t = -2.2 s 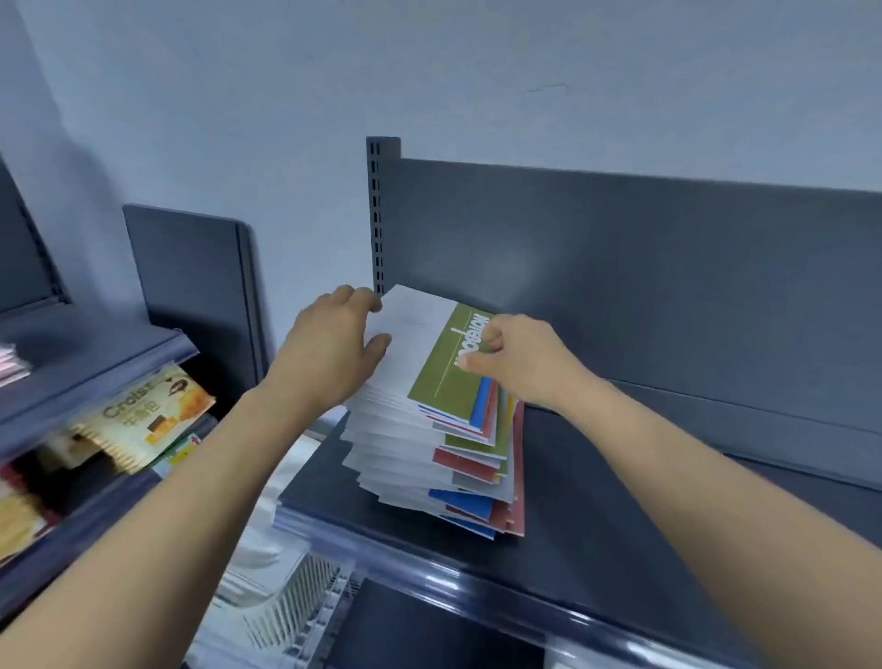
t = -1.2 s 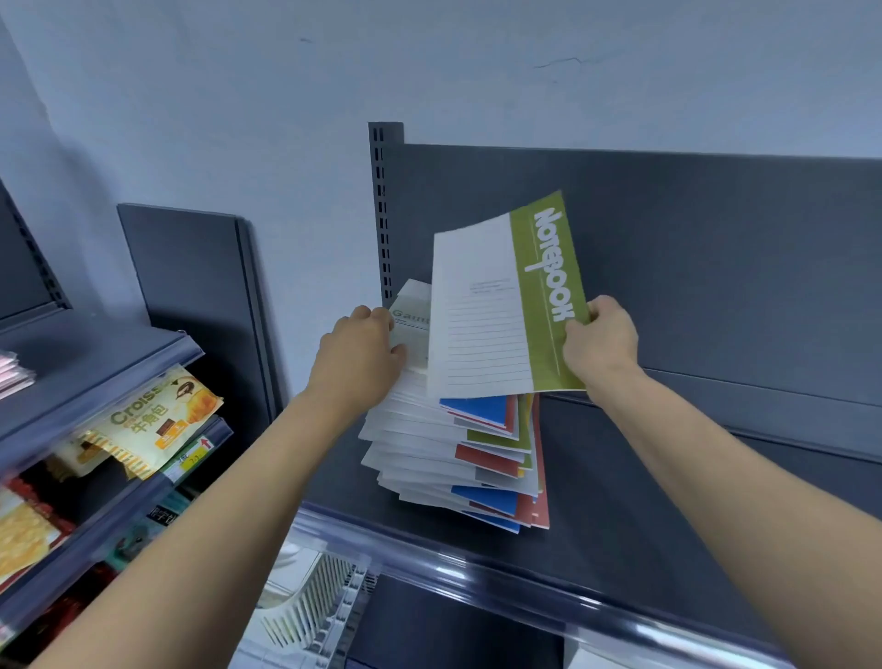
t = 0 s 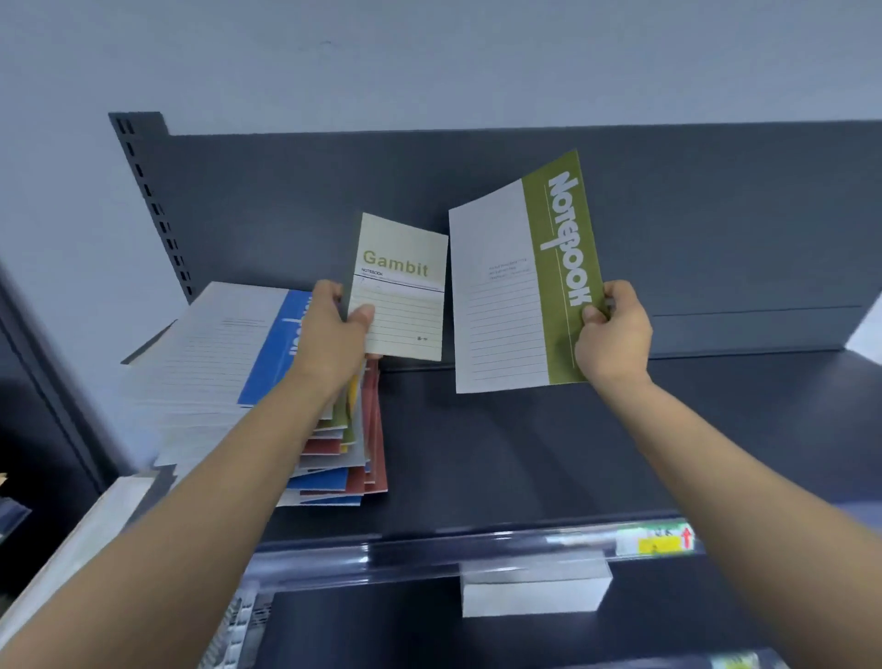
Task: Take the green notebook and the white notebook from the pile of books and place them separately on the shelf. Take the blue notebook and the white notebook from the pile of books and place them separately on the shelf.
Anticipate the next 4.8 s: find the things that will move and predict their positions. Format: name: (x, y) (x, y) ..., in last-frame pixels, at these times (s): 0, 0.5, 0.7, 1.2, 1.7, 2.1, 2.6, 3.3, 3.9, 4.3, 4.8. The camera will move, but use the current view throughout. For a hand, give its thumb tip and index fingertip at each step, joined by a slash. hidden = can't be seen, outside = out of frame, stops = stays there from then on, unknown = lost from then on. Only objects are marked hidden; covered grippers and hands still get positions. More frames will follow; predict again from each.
large white notebook with olive-green band: (524, 281) (801, 339) (852, 369) (853, 420) (854, 422) (872, 415) stops
small white Gambit notebook: (398, 287) (712, 332) (751, 355) (769, 382) (760, 382) (723, 388) (589, 437) (579, 453) (587, 461) stops
left hand: (363, 299)/(353, 291) (688, 347)/(680, 340) (730, 369)/(721, 362) (754, 392)/(742, 385) (749, 392)/(735, 385) (714, 397)/(701, 392) (582, 445)/(557, 437) (569, 468)/(552, 465) (525, 357)/(496, 345) (308, 329)/(277, 315) (161, 356)/(133, 341)
right hand: (604, 312)/(590, 296) outside outside outside outside (835, 364)/(822, 353) (702, 370)/(690, 353) (657, 381)/(655, 361) (580, 321)/(576, 299) (392, 307)/(397, 285) (255, 358)/(294, 349)

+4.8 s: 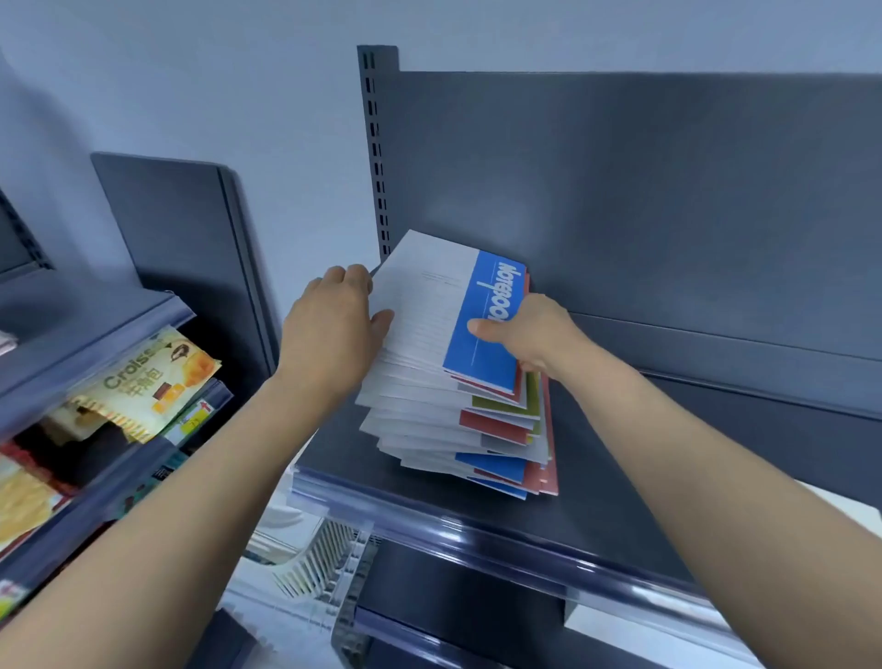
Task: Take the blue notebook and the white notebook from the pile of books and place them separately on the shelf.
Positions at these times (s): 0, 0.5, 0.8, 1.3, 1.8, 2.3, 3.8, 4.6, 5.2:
large white notebook with blue band: (444, 306) (465, 305) (525, 276) (595, 252) (789, 311) outside outside outside outside
small white Gambit notebook: hidden (381, 278) (381, 278) (435, 283) (616, 284) outside outside (798, 516) (809, 539)
left hand: (384, 303)/(362, 283) (380, 301)/(363, 289) (393, 300)/(371, 290) (405, 288)/(378, 272) (579, 285)/(560, 273) outside outside (804, 536)/(759, 522) (818, 564)/(792, 567)
right hand: (461, 322)/(492, 320) (513, 318)/(529, 316) (601, 282)/(604, 280) (695, 272)/(696, 273) outside outside outside outside outside

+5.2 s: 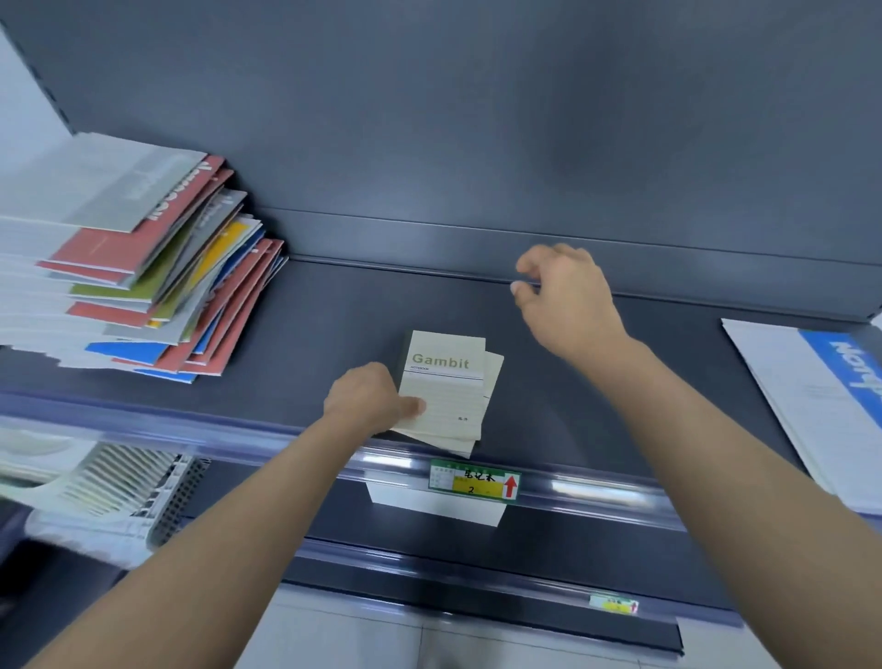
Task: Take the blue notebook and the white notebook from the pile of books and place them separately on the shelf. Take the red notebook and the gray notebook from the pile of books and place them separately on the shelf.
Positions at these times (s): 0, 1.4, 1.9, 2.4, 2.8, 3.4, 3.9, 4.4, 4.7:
gray notebook: (103, 179) (94, 182) (124, 96) (163, 91) (226, 126) (586, 217) (744, 266) (729, 286) (656, 321)
large white notebook with red band: (103, 241) (103, 241) (103, 241) (108, 213) (76, 162) (434, 205) (582, 243) (576, 244) (549, 256)
left hand: (421, 399)/(384, 402) outside outside (46, 209)/(6, 195) outside (352, 216)/(349, 220) (491, 258)/(498, 257) (495, 250)/(493, 255) (465, 268)/(461, 276)
right hand: (524, 277)/(526, 269) (81, 191)/(128, 201) (160, 113)/(153, 94) (196, 121)/(192, 110) (263, 147)/(256, 146) (656, 256)/(654, 251) (827, 303)/(818, 298) (806, 319)/(806, 313) (720, 339)/(718, 334)

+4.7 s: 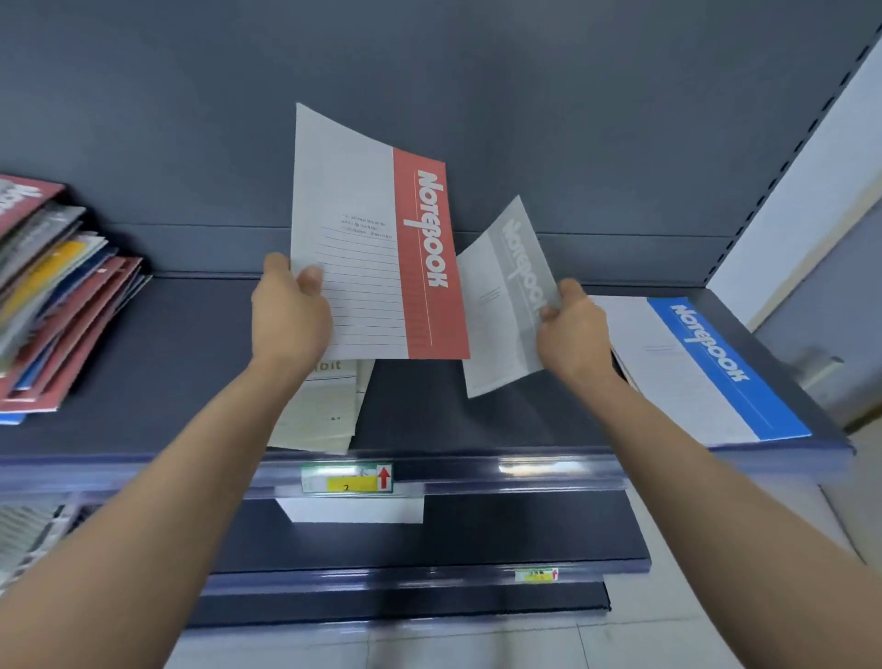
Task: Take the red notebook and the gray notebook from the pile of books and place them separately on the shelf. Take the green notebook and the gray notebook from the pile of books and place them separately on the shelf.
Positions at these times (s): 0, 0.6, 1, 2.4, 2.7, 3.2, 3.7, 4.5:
gray notebook: (507, 301) (426, 364) (420, 384) stops
large white notebook with red band: (376, 246) (279, 265) (491, 255) (680, 365) stops
left hand: (302, 264)/(304, 274) (201, 291)/(200, 295) (413, 260)/(410, 274) (608, 319)/(584, 303) (356, 238)/(343, 207) outside outside outside
right hand: (555, 310)/(552, 305) (475, 379)/(473, 373) (636, 281)/(629, 279) (708, 249)/(702, 235) (456, 169)/(466, 141) outside outside outside

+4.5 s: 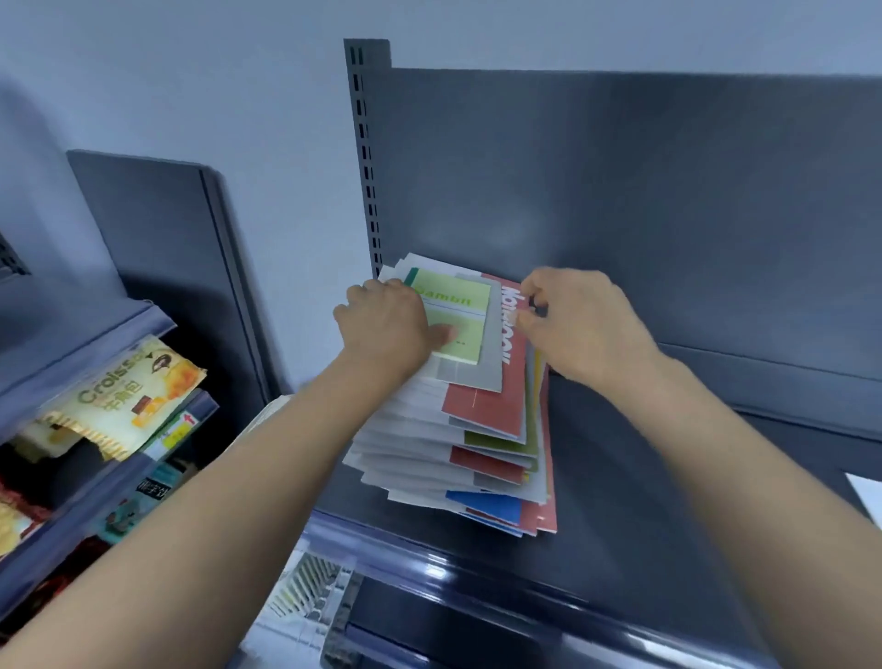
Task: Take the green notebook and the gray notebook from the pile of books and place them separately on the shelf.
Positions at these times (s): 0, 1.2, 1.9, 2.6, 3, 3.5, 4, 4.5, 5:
small light-green Gambit notebook: (444, 314) (382, 262) (738, 320) outside outside outside outside (827, 579) (820, 582)
gray notebook: (466, 361) (437, 326) (860, 405) outside outside stops
left hand: (452, 322)/(390, 299) (336, 268)/(337, 264) (686, 338)/(683, 332) outside outside outside outside (825, 596)/(800, 588) (730, 415)/(693, 394)
right hand: (519, 302)/(525, 302) (484, 325)/(474, 322) outside outside outside outside outside outside (863, 358)/(835, 327)

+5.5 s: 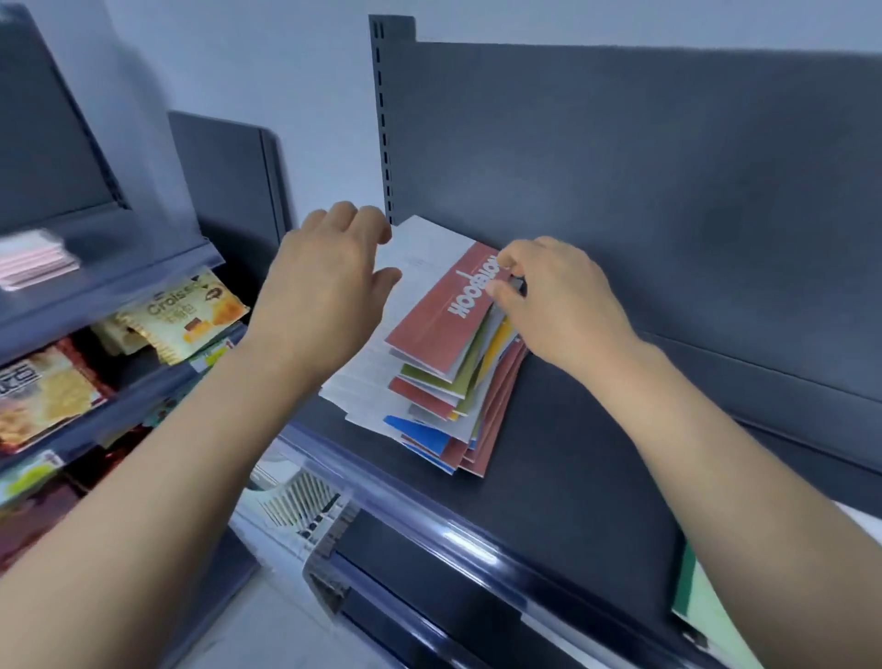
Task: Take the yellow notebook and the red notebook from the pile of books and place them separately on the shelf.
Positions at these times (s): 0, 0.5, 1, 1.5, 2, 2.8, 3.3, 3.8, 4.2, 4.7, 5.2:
large white notebook with red band: (416, 292) (419, 294) (443, 295) (537, 246) (549, 259) (828, 406) outside outside outside outside outside
small yellow Gambit notebook: hidden hidden (355, 250) (409, 274) (404, 259) (669, 306) outside outside outside outside outside
left hand: (392, 264)/(379, 231) (323, 259)/(323, 239) (350, 260)/(349, 246) (412, 286)/(369, 269) (380, 272)/(358, 247) (599, 309)/(596, 298) outside outside outside outside outside
right hand: (491, 270)/(500, 259) (428, 301)/(459, 305) (505, 299)/(509, 307) (630, 241)/(630, 243) (648, 252)/(656, 258) outside outside unknown

